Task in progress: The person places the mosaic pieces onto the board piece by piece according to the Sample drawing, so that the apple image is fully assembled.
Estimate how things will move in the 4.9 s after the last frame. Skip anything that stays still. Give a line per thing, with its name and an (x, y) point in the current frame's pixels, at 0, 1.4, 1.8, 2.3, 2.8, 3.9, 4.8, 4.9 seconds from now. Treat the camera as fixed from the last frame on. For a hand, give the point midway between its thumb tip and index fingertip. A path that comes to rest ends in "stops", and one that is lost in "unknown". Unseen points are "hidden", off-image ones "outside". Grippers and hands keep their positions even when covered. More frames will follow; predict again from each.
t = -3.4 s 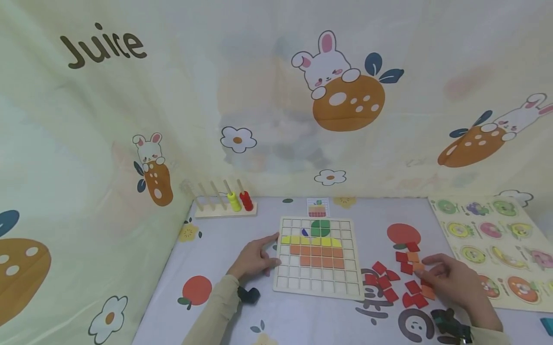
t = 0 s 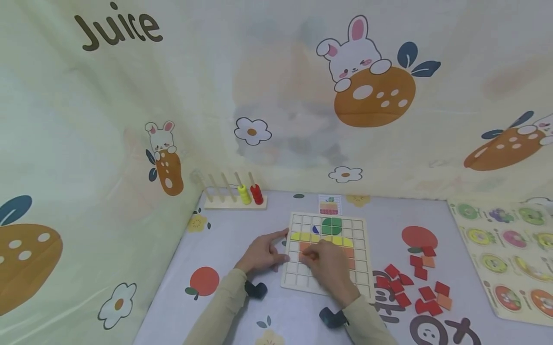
orange square mosaic tile: (429, 262) (429, 262) (429, 261) (427, 262) (434, 252) (339, 251) (306, 245) (303, 244)
right hand: (310, 253) (437, 253) (434, 256) (439, 260) (438, 244) (346, 247) (315, 243) (312, 242)

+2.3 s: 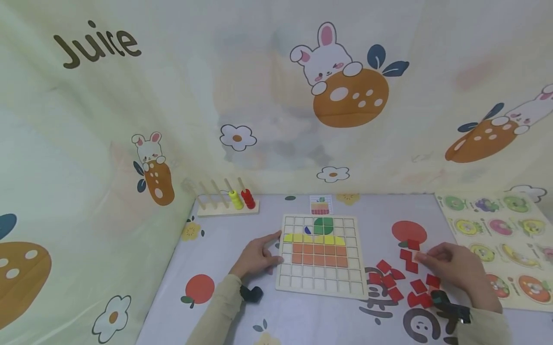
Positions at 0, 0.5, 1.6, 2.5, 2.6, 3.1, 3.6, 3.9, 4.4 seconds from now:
orange square mosaic tile: (416, 256) (422, 245) (330, 250) (298, 245) (295, 245) (289, 246) stops
right hand: (428, 253) (426, 237) (337, 245) (307, 243) (303, 242) (296, 243) stops

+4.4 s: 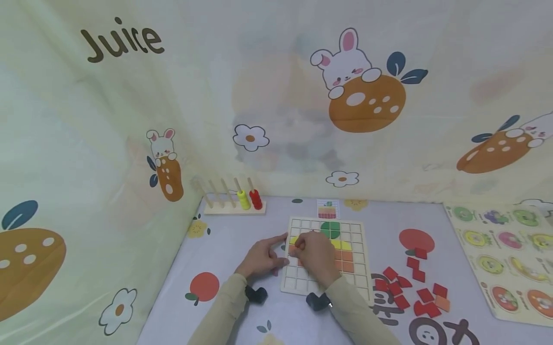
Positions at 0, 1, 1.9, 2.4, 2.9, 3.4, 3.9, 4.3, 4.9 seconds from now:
orange square mosaic tile: (442, 304) (442, 304) (445, 303) (452, 297) (412, 274) (357, 263) (319, 257) (297, 258) (291, 264)

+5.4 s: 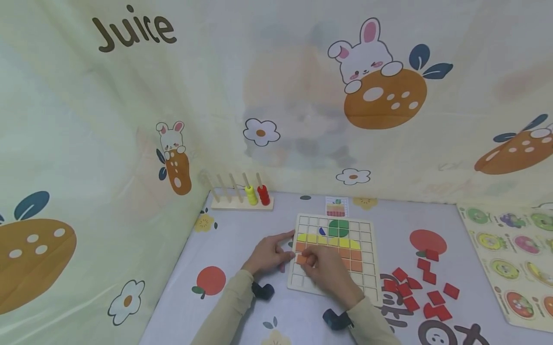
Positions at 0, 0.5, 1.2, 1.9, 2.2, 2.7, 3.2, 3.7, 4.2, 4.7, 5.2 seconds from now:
red square mosaic tile: (424, 265) (424, 265) (424, 265) (424, 265) (424, 265) (424, 265) (424, 265) (425, 266) (415, 252) (347, 253) (310, 262)
right hand: (310, 257) (307, 253) (307, 253) (306, 252) (306, 252) (385, 253) (429, 260) (429, 263) (420, 247) (356, 251) (318, 261)

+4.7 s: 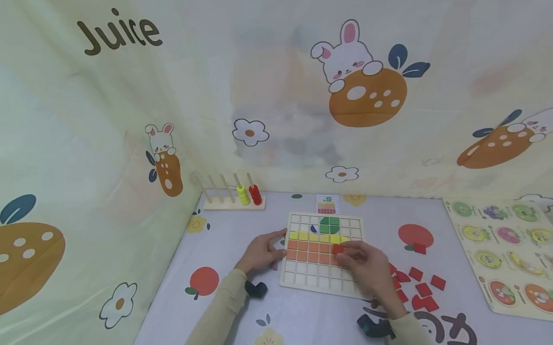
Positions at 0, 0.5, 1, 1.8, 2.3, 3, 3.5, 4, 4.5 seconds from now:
red square mosaic tile: (338, 249) (301, 259) (293, 265) stops
right hand: (346, 247) (310, 258) (302, 264) (302, 262) (303, 265) (343, 251) (410, 252) (401, 263) (398, 264)

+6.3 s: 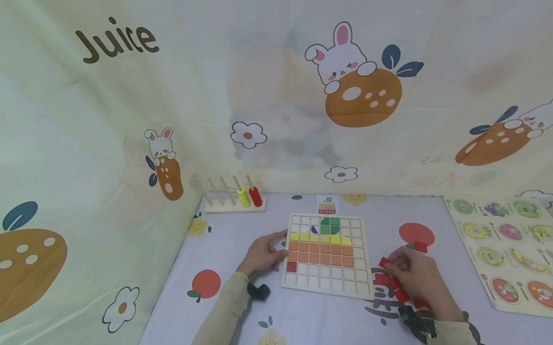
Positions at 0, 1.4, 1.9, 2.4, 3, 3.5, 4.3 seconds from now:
red square mosaic tile: (385, 263) (313, 267) (305, 267) stops
right hand: (392, 259) (319, 265) (313, 265) (313, 264) (315, 269) (358, 260) (393, 276)

